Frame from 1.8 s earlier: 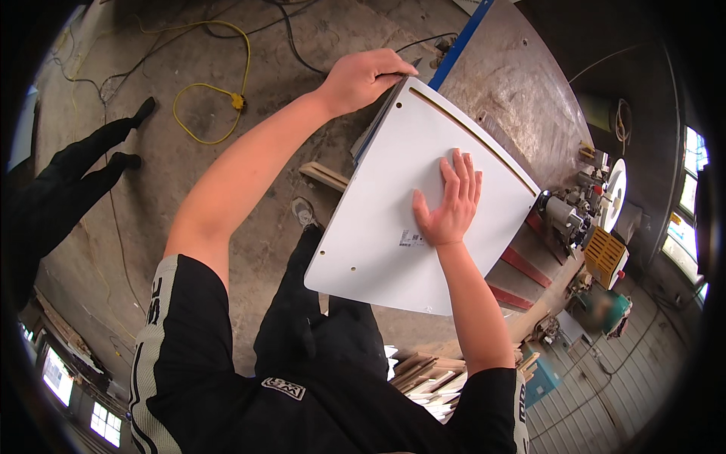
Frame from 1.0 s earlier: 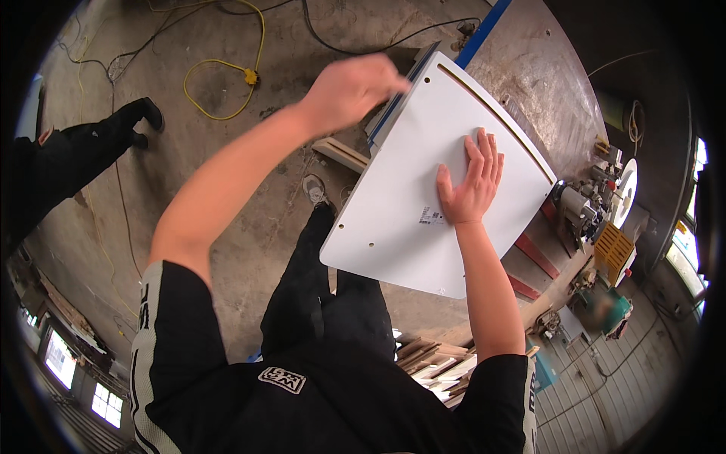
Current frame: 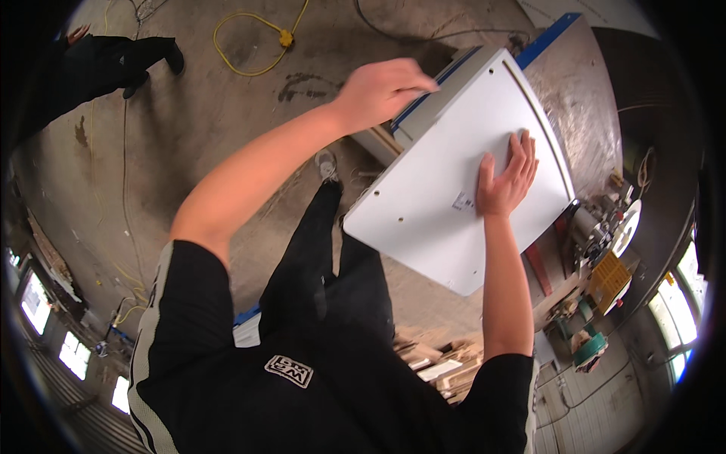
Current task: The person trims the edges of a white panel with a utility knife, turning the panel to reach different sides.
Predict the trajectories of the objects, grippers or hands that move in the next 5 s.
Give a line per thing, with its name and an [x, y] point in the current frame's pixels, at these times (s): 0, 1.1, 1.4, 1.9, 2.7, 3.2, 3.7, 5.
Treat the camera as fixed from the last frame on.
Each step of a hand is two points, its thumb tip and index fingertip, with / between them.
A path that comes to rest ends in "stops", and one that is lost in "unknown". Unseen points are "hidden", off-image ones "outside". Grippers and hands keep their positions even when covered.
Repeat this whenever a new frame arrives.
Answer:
white panel with holes and label: [471, 176] [472, 180] [468, 181] [463, 187] [469, 187] [473, 187] [469, 186] [465, 189]
utility knife: [399, 91] [355, 171] [329, 244] [337, 193] [325, 202] [348, 234] [364, 229] [331, 206]
left hand: [420, 96]/[434, 93] [365, 186]/[377, 191] [343, 251]/[356, 252] [342, 192]/[356, 187] [344, 203]/[354, 200] [358, 224]/[361, 223] [368, 227]/[376, 227] [338, 204]/[341, 199]
right hand: [488, 155]/[513, 135] [495, 150]/[518, 132] [496, 147]/[519, 129] [470, 211]/[481, 180] [480, 211]/[490, 184] [481, 209]/[490, 183] [480, 202]/[487, 178] [476, 199]/[486, 176]

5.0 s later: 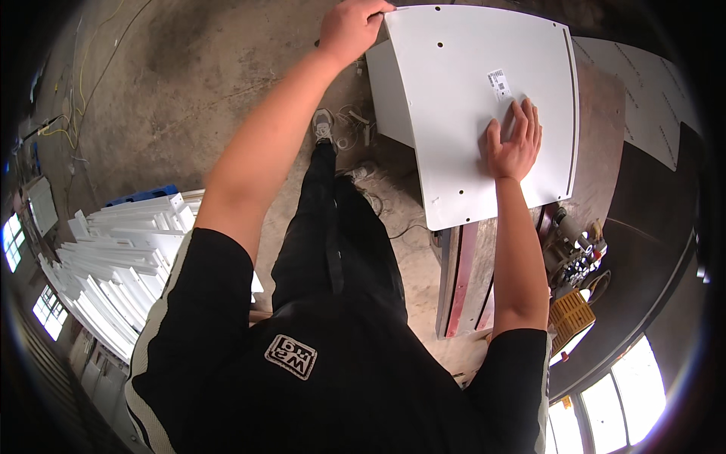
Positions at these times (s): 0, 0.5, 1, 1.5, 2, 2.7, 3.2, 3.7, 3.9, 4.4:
white panel with holes and label: [488, 104] [489, 110] [488, 105] [490, 108] [471, 87] [488, 78] [491, 79] [493, 80] stops
utility knife: [374, 12] [421, 210] [337, 190] [415, 187] [335, 45] [350, 19] outside outside [346, 21] [357, 29]
left hand: [381, 16]/[390, 11] [428, 215]/[428, 215] [363, 177]/[357, 177] [432, 201]/[423, 187] [374, 49]/[372, 37] [352, 23]/[357, 23] [374, 4]/[387, 4] [375, 1]/outside [366, 17]/[377, 14] [378, 28]/[391, 24]
right hand: [494, 120]/[514, 101] [494, 116]/[515, 99] [415, 150]/[420, 113] [459, 200]/[460, 191] [468, 131]/[502, 117] [494, 121]/[521, 102] unknown

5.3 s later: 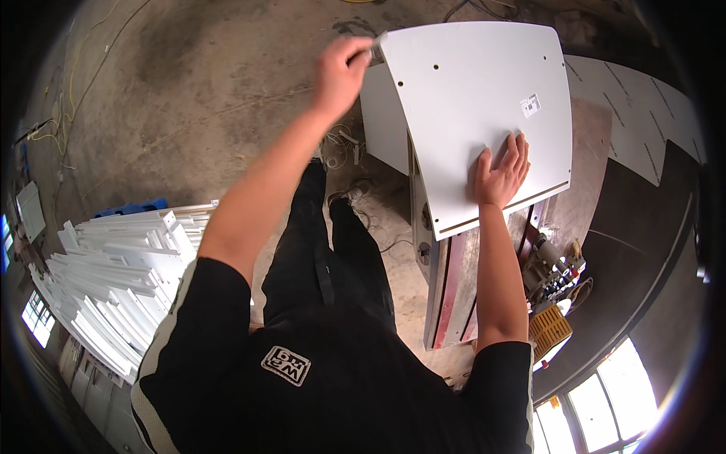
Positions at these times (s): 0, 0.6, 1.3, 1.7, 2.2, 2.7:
white panel with holes and label: [482, 113] [483, 115] [486, 117] [485, 116] [487, 121] [487, 128]
utility knife: [362, 54] [397, 127] [366, 105] [367, 43] [421, 246] [406, 179]
left hand: [373, 60]/[377, 51] [402, 126]/[414, 125] [374, 107]/[374, 98] [380, 42]/[385, 36] [421, 248]/[430, 248] [415, 180]/[427, 179]

